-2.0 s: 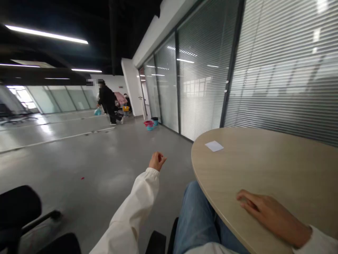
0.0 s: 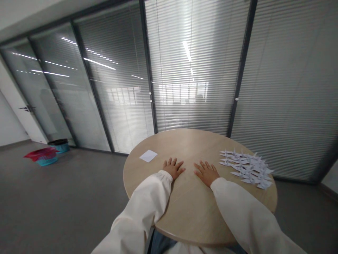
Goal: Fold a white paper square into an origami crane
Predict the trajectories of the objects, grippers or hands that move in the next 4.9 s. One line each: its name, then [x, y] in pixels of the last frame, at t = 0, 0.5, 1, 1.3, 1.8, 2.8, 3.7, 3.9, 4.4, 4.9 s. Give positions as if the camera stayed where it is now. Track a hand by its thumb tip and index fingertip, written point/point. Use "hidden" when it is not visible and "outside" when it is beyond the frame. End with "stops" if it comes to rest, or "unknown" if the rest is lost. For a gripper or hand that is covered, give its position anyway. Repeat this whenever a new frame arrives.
white square paper sheet: [148, 156] [148, 156] [148, 156] [148, 156] [148, 156] [148, 156] [148, 156] [148, 156] [158, 155] [160, 156]

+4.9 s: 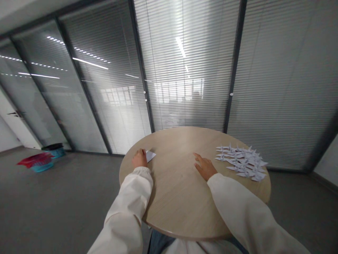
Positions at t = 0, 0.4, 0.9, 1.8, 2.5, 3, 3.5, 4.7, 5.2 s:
white square paper sheet: [149, 155] [157, 146] [171, 151] [169, 161] [168, 158] [173, 162] [174, 160] [175, 161] [174, 158]
left hand: [145, 151]/[143, 153] [151, 147]/[152, 149] [172, 151]/[173, 154] [178, 156]/[178, 157] [177, 157]/[177, 156] [182, 159]/[184, 162] [184, 169]/[184, 164] [183, 168]/[184, 165] [184, 169]/[184, 153]
right hand: [197, 164]/[194, 154] [195, 163]/[192, 153] [188, 166]/[182, 154] [184, 166]/[178, 163] [182, 165]/[181, 165] [185, 161]/[186, 161] [186, 161]/[187, 162] [185, 160]/[185, 160] [186, 157]/[186, 155]

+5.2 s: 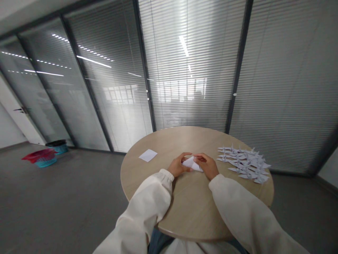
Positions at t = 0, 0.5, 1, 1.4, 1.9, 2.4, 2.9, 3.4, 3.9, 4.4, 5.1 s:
white square paper sheet: [192, 163] [192, 161] [191, 163] [185, 159] [186, 161] [189, 162] [191, 165] stops
left hand: [193, 172]/[192, 155] [191, 165]/[190, 159] [189, 161]/[189, 161] [186, 158]/[184, 156] [187, 156]/[191, 162] [192, 167]/[192, 165] [192, 171]/[192, 167] [192, 167]/[189, 163] [191, 168]/[190, 163] [192, 168]/[190, 163] [191, 167]/[190, 160]

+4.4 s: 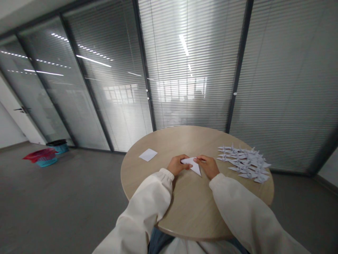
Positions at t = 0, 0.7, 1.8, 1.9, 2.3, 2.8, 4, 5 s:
left hand: [192, 167]/[191, 162] [192, 166]/[190, 159] [186, 153]/[186, 159] [186, 153]/[186, 158] [186, 154]/[186, 157] [189, 158]/[188, 162] [194, 168]/[194, 172] [187, 157]/[187, 158]
right hand: [195, 159]/[194, 160] [195, 160]/[195, 159] [193, 163]/[193, 163] [193, 163]/[192, 163] [192, 165]/[192, 165] [193, 164]/[192, 165] [194, 162]/[194, 164] [202, 155]/[199, 157]

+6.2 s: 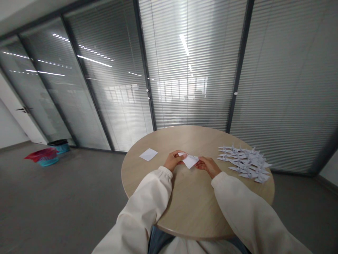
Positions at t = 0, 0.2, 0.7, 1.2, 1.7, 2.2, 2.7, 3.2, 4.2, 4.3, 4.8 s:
left hand: [186, 156]/[186, 154] [185, 154]/[184, 154] [186, 157]/[184, 155] [187, 161]/[188, 158] [191, 160]/[195, 163] [194, 169]/[196, 165] [194, 166]/[196, 166] [194, 166]/[195, 168] [195, 168]/[196, 169] [195, 169]/[195, 168] [191, 162]/[187, 156]
right hand: [198, 157]/[195, 161] [199, 156]/[195, 156] [196, 165]/[189, 163] [191, 168]/[190, 167] [194, 161]/[195, 160] [194, 161]/[196, 162] [194, 161]/[195, 162] [194, 161]/[195, 158] [193, 160]/[192, 161] [193, 160]/[193, 161] [196, 158]/[195, 158]

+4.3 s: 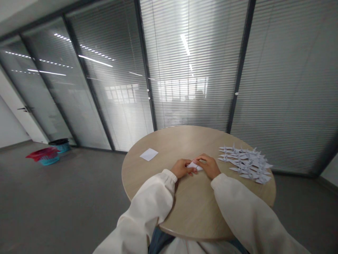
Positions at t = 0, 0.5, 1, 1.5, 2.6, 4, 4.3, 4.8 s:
white square paper sheet: [194, 166] [192, 161] [191, 161] [192, 161] [191, 162] [192, 159] stops
left hand: [197, 171]/[197, 169] [192, 163]/[189, 157] [191, 160]/[188, 157] [191, 159]/[190, 158] [188, 154]/[187, 156] [193, 160]/[194, 166] [194, 161]/[196, 168] [195, 164]/[197, 170]

